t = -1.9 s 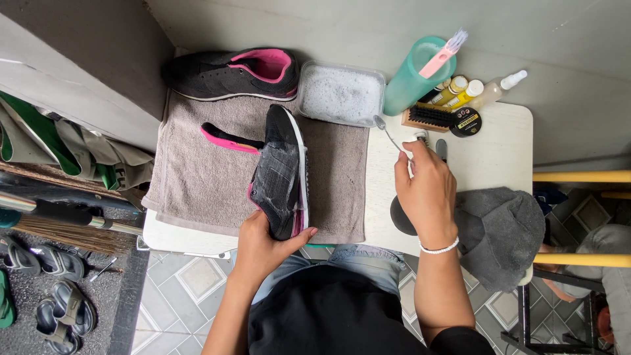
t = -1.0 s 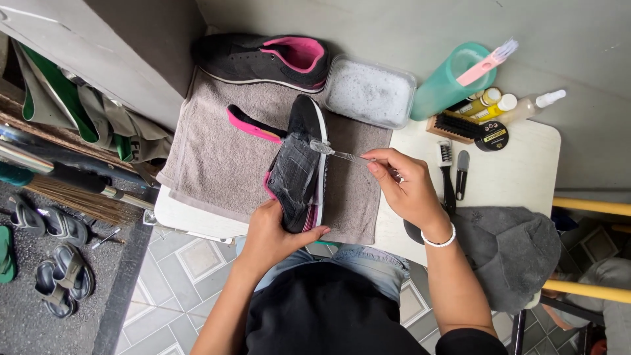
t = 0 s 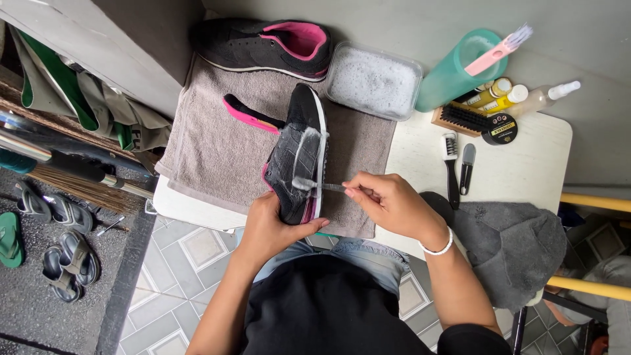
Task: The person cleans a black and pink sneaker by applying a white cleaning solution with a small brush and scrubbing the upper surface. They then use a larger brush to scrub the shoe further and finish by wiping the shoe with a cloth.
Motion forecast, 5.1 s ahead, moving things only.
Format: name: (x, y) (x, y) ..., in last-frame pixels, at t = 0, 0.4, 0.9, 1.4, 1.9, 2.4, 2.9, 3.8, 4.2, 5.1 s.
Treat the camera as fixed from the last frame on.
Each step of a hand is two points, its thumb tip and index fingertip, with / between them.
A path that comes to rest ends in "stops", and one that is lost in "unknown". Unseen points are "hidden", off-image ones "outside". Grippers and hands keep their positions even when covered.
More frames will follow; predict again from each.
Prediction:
clear-handled toothbrush: (331, 187) (341, 148) (344, 150) (350, 153) (349, 187) (346, 193) (333, 203) (331, 212) (330, 170) (335, 173)
right hand: (352, 190)/(352, 200) (358, 152)/(355, 159) (364, 158)/(359, 165) (370, 162)/(365, 166) (369, 191)/(365, 197) (367, 198)/(366, 204) (350, 210)/(352, 218) (349, 217)/(352, 227) (344, 179)/(345, 189) (350, 184)/(352, 194)

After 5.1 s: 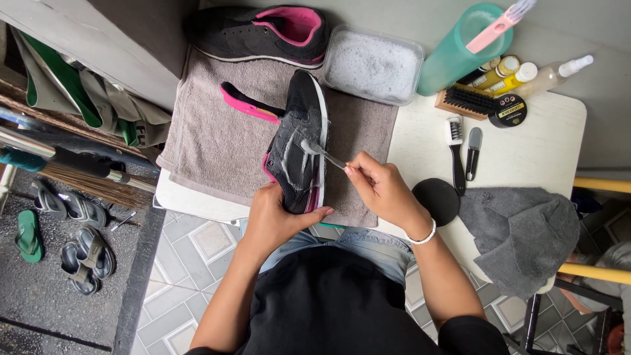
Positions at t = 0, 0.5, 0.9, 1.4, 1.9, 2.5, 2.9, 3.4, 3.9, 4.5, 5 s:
clear-handled toothbrush: (335, 161) (340, 157) (332, 158) (328, 164) (320, 175) (376, 124) (389, 127) (395, 113) (400, 140) (414, 125) (414, 117)
right hand: (351, 171)/(353, 181) (355, 169)/(351, 176) (348, 171)/(344, 179) (347, 174)/(343, 181) (340, 180)/(339, 191) (394, 142)/(386, 144) (398, 151)/(398, 151) (405, 138)/(401, 139) (410, 162)/(406, 164) (428, 150)/(426, 148) (428, 139)/(430, 131)

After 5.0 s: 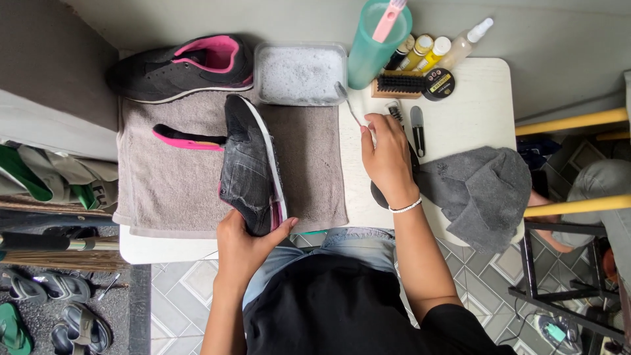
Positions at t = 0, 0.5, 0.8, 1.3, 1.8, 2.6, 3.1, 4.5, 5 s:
round black sponge: (381, 194) (381, 194) (381, 194) (372, 185) (259, 166) (271, 141) (247, 192) (262, 206) (261, 161)
dark gray cloth: (477, 194) (496, 190) (501, 194) (476, 199) stops
left hand: (291, 223)/(259, 221) (288, 224)/(259, 217) (287, 223)/(258, 219) (294, 226)/(258, 217) (293, 226)/(265, 213) (293, 228)/(253, 209) (293, 223)/(262, 203) (292, 225)/(265, 212) (290, 231)/(258, 216)
right hand: (367, 127)/(366, 120) (435, 190)/(439, 171) (456, 185)/(450, 176) (367, 190)/(375, 181) (287, 169)/(251, 151) (277, 142)/(255, 131) (271, 191)/(233, 187) (290, 203)/(243, 206) (278, 164)/(248, 149)

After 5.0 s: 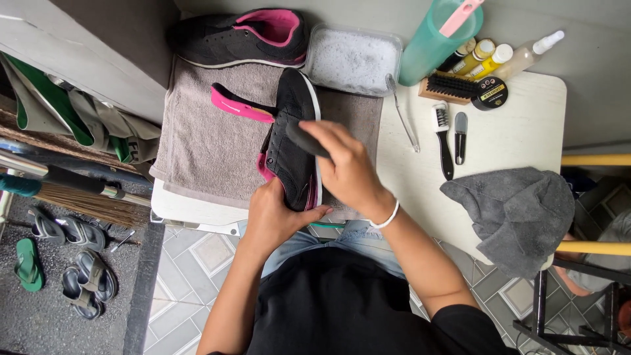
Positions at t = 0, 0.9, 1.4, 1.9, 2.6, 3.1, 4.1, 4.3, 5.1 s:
round black sponge: (308, 139) (386, 172) stops
wooden shoe brush with black bristles: (448, 89) (448, 89) (448, 87) (474, 95) (298, 159) (289, 113) (290, 173) (302, 112) (291, 125)
right hand: (324, 144)/(300, 123) (447, 140)/(454, 129) (474, 104)/(462, 72) (490, 108)/(494, 86) (284, 168)/(283, 143) (277, 119)/(277, 98) (275, 183)/(274, 164) (288, 122)/(285, 100) (274, 136)/(279, 118)

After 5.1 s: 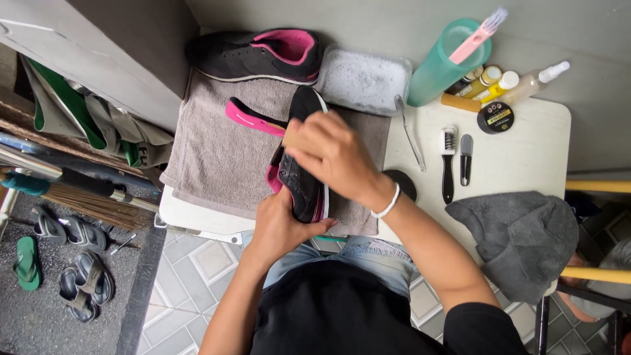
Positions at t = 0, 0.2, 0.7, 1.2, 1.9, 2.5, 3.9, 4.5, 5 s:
black and pink sneaker: (301, 158) (300, 148) (302, 149) (301, 151) (303, 151) (303, 150) (304, 145) (305, 147) (301, 156)
wooden shoe brush with black bristles: (306, 140) (296, 205) (311, 170) (315, 159) (322, 174) (317, 176) (291, 171) (294, 168) (289, 144)
left hand: (326, 227)/(299, 198) (310, 224)/(299, 207) (329, 224)/(298, 196) stops
right hand: (289, 149)/(295, 133) (281, 215)/(281, 193) (303, 173)/(306, 151) (309, 159)/(312, 141) (317, 173)/(324, 159) (314, 174)/(318, 165) (278, 175)/(270, 162) (284, 167)/(274, 153) (276, 143)/(266, 131)

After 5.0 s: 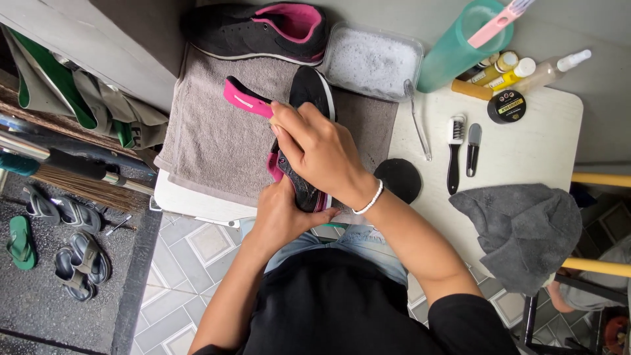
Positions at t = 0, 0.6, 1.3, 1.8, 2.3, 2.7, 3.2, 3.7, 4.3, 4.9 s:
wooden shoe brush with black bristles: (291, 128) (297, 108) (299, 104) (328, 118) (325, 161) (301, 131) (300, 103) (293, 124) (291, 142) (300, 134)
right hand: (277, 127)/(267, 113) (289, 103)/(286, 85) (292, 101)/(291, 97) (323, 116)/(328, 103) (320, 161)/(324, 152) (294, 129)/(294, 126) (294, 99)/(291, 88) (285, 120)/(279, 111) (280, 144)/(265, 132) (294, 135)/(288, 122)

